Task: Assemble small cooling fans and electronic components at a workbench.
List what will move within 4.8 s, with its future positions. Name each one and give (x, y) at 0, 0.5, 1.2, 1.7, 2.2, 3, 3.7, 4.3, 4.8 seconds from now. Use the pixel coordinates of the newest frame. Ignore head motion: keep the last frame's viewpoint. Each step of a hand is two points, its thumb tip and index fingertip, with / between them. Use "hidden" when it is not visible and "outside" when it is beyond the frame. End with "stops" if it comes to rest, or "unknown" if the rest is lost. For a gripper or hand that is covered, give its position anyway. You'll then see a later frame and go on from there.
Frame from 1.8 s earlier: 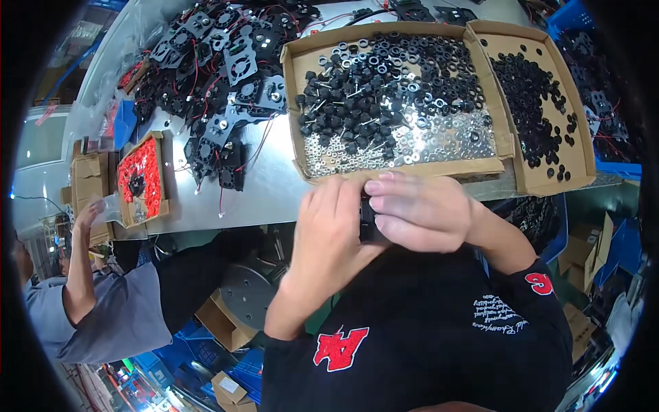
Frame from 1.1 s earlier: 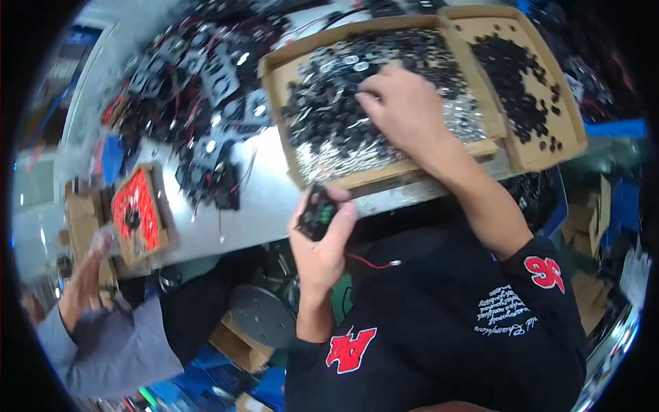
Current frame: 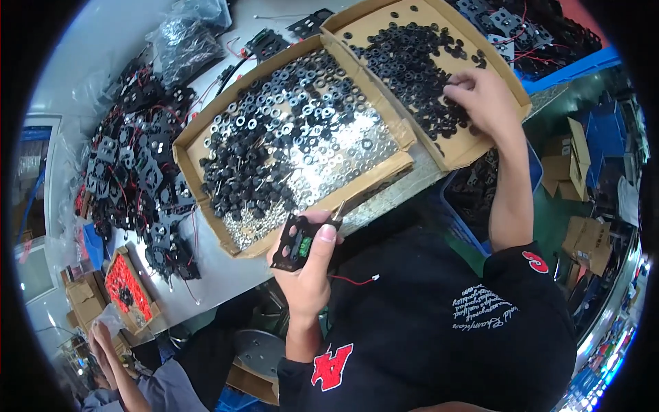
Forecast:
black fan bracket assembly with red wire: (297, 244) (303, 250) (300, 246) (306, 261) (293, 251) (296, 245) (309, 241) (314, 249) (295, 242)
black knob thumb screw: (334, 220) (341, 226) (345, 233) (320, 240) (304, 253) (297, 247) (311, 243) (318, 259) (298, 250)
black rubber washer: (450, 91) (346, 210) (330, 213) (321, 236) (294, 254) hidden hidden hidden hidden
left hand: (329, 226)/(325, 213) (336, 232)/(330, 218) (241, 250)/(312, 213) (336, 241)/(299, 221) (314, 254)/(289, 219) (317, 248)/(288, 223) (335, 241)/(296, 210) (333, 246)/(289, 224) (304, 240)/(269, 222)
right hand: (452, 90)/(458, 84) (360, 223)/(341, 199) (338, 215)/(322, 201) (333, 234)/(313, 227) (317, 254)/(292, 238) (318, 248)/(309, 239) (332, 240)/(322, 231) (340, 247)/(319, 215) (318, 97)/(318, 83)

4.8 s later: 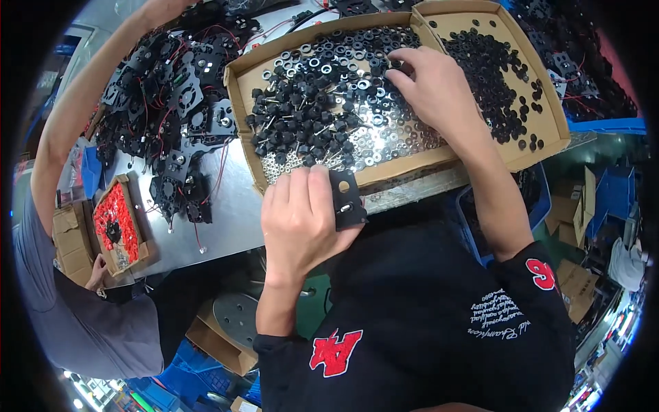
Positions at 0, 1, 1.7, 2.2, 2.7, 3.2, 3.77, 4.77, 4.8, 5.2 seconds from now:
black fan bracket assembly with red wire: (344, 199) (370, 182) (378, 185) (377, 184) (371, 188) (370, 185) (354, 190) (369, 173) stops
black knob thumb screw: (345, 208) (375, 190) (386, 193) (383, 191) (378, 191) (374, 192) (356, 199) hidden hidden hidden
black ring washer: (394, 66) (383, 188) (386, 193) (383, 192) (381, 193) (374, 192) (357, 199) hidden hidden hidden
silver flat washer: hidden hidden hidden hidden hidden hidden (411, 114) (372, 178) (373, 178) (337, 204)
left hand: (351, 200)/(324, 170) (355, 181)/(338, 169) (367, 189)/(347, 175) (377, 196)/(353, 178) (370, 202)/(349, 176) (368, 194)/(343, 171) (355, 191)/(330, 159) (353, 177)/(335, 159) (349, 171)/(335, 160) (354, 185)/(331, 156)
right hand: (398, 66)/(399, 54) (397, 194)/(380, 178) (395, 190)/(378, 178) (427, 169)/(406, 159) (393, 198)/(375, 165) (398, 197)/(385, 144) (420, 112)/(426, 104) (382, 182)/(375, 172) (381, 182)/(376, 172) (377, 185)/(380, 178)

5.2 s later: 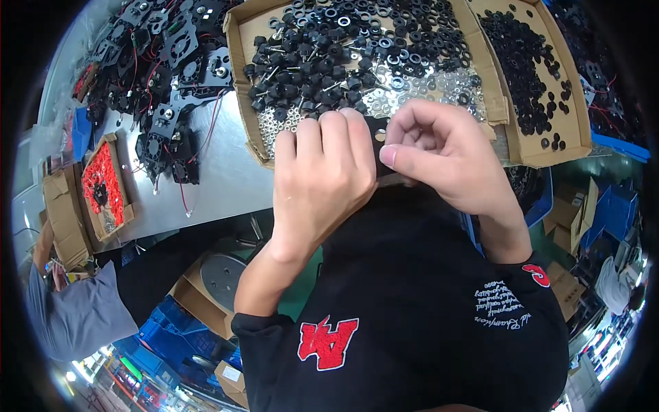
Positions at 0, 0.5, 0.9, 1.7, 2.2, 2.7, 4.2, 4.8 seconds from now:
black fan bracket assembly with red wire: (378, 146) (286, 196) (268, 195) (272, 197) (302, 175) (378, 137) (381, 139) (373, 131)
black knob thumb screw: hidden (297, 198) (282, 193) (281, 197) (312, 176) hidden hidden hidden
black ring washer: hidden (297, 200) (283, 195) (282, 198) (312, 178) hidden hidden hidden
silver flat washer: (340, 173) (297, 198) (282, 193) (281, 197) (312, 176) hidden (380, 148) (376, 140)
small silver nut: hidden hidden hidden hidden (331, 118) (384, 150) (382, 147) (376, 138)
left hand: (361, 153)/(339, 118) (303, 192)/(266, 173) (289, 193)/(253, 177) (298, 196)/(258, 177) (318, 177)/(282, 157) (368, 156)/(345, 121) (365, 162)/(345, 134) (361, 157)/(340, 128)
right hand: (390, 158)/(394, 150) (305, 132)/(309, 125) (301, 116)/(310, 113) (295, 130)/(307, 122) (358, 119)/(341, 110) (399, 153)/(392, 141) (393, 170)/(396, 123) (392, 153)/(403, 95)

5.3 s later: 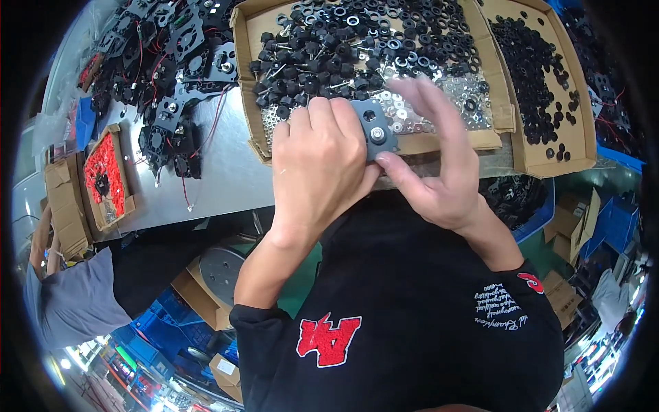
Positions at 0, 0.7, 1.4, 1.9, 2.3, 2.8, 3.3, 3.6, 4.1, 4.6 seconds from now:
black fan bracket assembly with red wire: (374, 129) (359, 131) (212, 147) (186, 128) (167, 113) stops
black fan bracket assembly with red wire: hidden hidden hidden hidden hidden hidden (406, 67) (382, 107) (305, 171) (250, 185)
black knob thumb screw: (377, 134) (363, 136) hidden hidden hidden hidden hidden hidden hidden hidden
black ring washer: (377, 136) (363, 138) hidden hidden hidden hidden hidden hidden hidden hidden
silver flat washer: (377, 135) (363, 137) hidden hidden hidden hidden hidden hidden hidden hidden
small silver nut: (377, 134) (363, 136) hidden hidden hidden hidden hidden hidden hidden hidden
left hand: (364, 152)/(342, 129) (351, 154)/(328, 133) (241, 138)/(203, 131) (159, 112)/(136, 124) (209, 123)/(182, 120) (349, 156)/(343, 156) (419, 123)/(368, 55) (371, 137)/(347, 93) (359, 174)/(306, 125) (278, 176)/(270, 137)
right hand: (398, 147)/(424, 85) (381, 160)/(390, 101) (471, 147)/(509, 129) (591, 86)/(596, 86) unknown

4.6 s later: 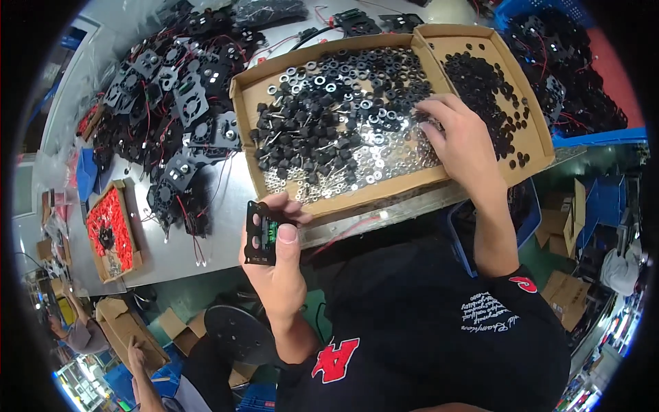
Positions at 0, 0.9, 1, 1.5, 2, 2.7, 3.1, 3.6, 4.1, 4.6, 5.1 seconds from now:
black fan bracket assembly with red wire: (264, 234) (379, 201) (381, 202) (366, 193) (364, 204) (354, 203) (369, 194) (374, 197) (382, 193) (365, 192) (353, 206)
black knob thumb screw: hidden hidden (426, 128) (408, 166) (390, 199) (375, 202) (374, 193) (386, 195) (397, 198) (374, 198) (357, 218)
left hand: (288, 224)/(275, 194) (402, 196)/(399, 183) (408, 198)/(406, 187) (402, 187)/(390, 176) (383, 215)/(378, 182) (374, 210)/(350, 183) (370, 205)/(348, 173) (375, 230)/(347, 157) (374, 219)/(337, 154) (366, 207)/(329, 157) (361, 196)/(322, 160)
right hand: (429, 120)/(428, 105) (433, 140)/(433, 128) (431, 137)/(430, 124) (417, 172)/(397, 150) (394, 208)/(388, 175) (390, 209)/(382, 187) (395, 200)/(385, 181) (401, 203)/(390, 181) (421, 193)/(394, 169) (398, 211)/(385, 182) (406, 174)/(395, 153)

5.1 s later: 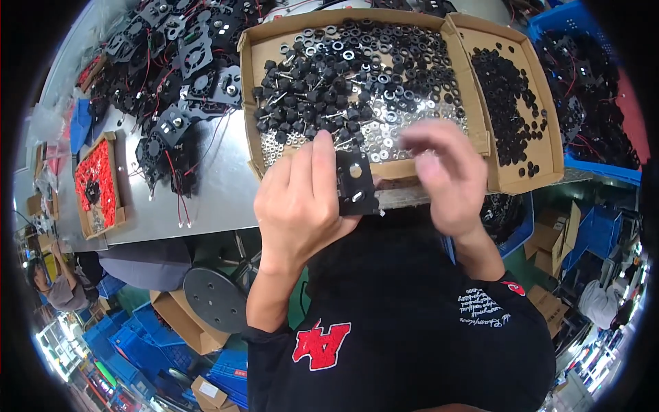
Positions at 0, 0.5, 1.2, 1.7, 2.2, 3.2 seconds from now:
black fan bracket assembly with red wire: (354, 183) (359, 184) (367, 175) (368, 172) (364, 169) (369, 177)
black knob thumb screw: (357, 197) (361, 197) (373, 183) (375, 180) (374, 182) (372, 186)
black ring washer: hidden (416, 105) (403, 151) (381, 181) (368, 180) (372, 186)
left hand: (365, 173)/(329, 128) (364, 176)/(330, 140) (346, 170)/(333, 147) (343, 172)/(332, 150) (349, 184)/(337, 153) (340, 175)/(333, 149)
right hand: (420, 159)/(410, 134) (421, 109)/(426, 92) (415, 152)/(401, 134) (393, 190)/(383, 171) (386, 197)/(379, 179) (435, 116)/(430, 109)

